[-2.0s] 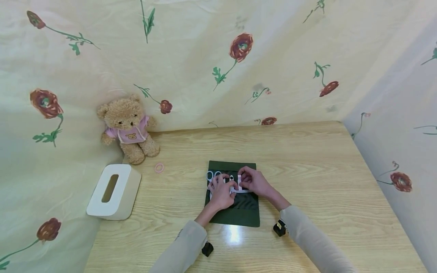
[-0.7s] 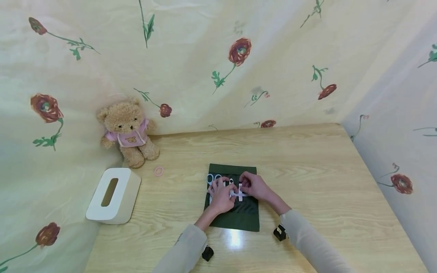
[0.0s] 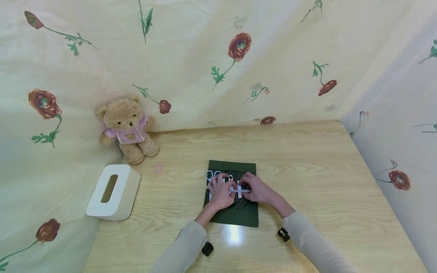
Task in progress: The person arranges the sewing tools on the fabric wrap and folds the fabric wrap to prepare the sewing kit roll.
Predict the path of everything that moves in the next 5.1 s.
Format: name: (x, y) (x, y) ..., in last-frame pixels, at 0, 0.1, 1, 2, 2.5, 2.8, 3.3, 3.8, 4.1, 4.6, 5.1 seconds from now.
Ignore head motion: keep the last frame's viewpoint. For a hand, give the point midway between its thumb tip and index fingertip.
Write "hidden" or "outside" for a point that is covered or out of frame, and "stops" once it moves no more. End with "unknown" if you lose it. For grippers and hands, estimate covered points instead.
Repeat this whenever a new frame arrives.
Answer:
left hand: (242, 192) (242, 192) (242, 192) (249, 172) (246, 173) (240, 171) (230, 174) (223, 182) (222, 186) (220, 191) (220, 210)
right hand: (248, 190) (248, 190) (249, 190) (241, 227) (242, 232) (249, 231) (262, 217) (269, 208) (271, 204) (271, 197) (271, 211)

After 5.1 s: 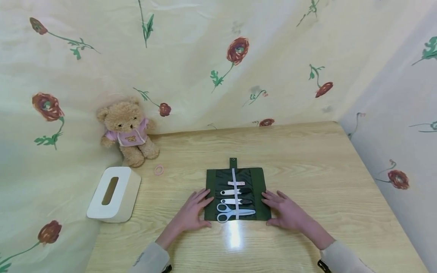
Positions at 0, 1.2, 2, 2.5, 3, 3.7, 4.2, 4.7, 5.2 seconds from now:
dark green fabric tool wrap: (237, 194) (236, 189) (236, 186) (236, 186) (236, 186) (235, 183) stops
left hand: (220, 211) (218, 203) (220, 187) (226, 193) (229, 197) (220, 184) (221, 174) (226, 180) (236, 186)
right hand: (271, 212) (271, 196) (268, 183) (267, 183) (265, 195) (269, 183) (268, 170) (266, 166) (264, 171)

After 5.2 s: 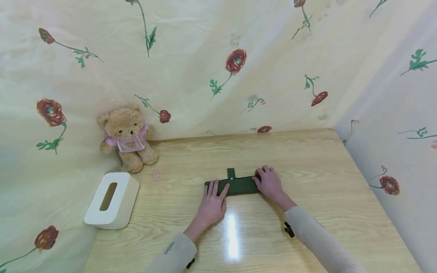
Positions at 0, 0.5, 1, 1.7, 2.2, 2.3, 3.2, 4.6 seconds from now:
right hand: (262, 177) (255, 172) (239, 168) (240, 178) (240, 181) (240, 181) (241, 185) (238, 181)

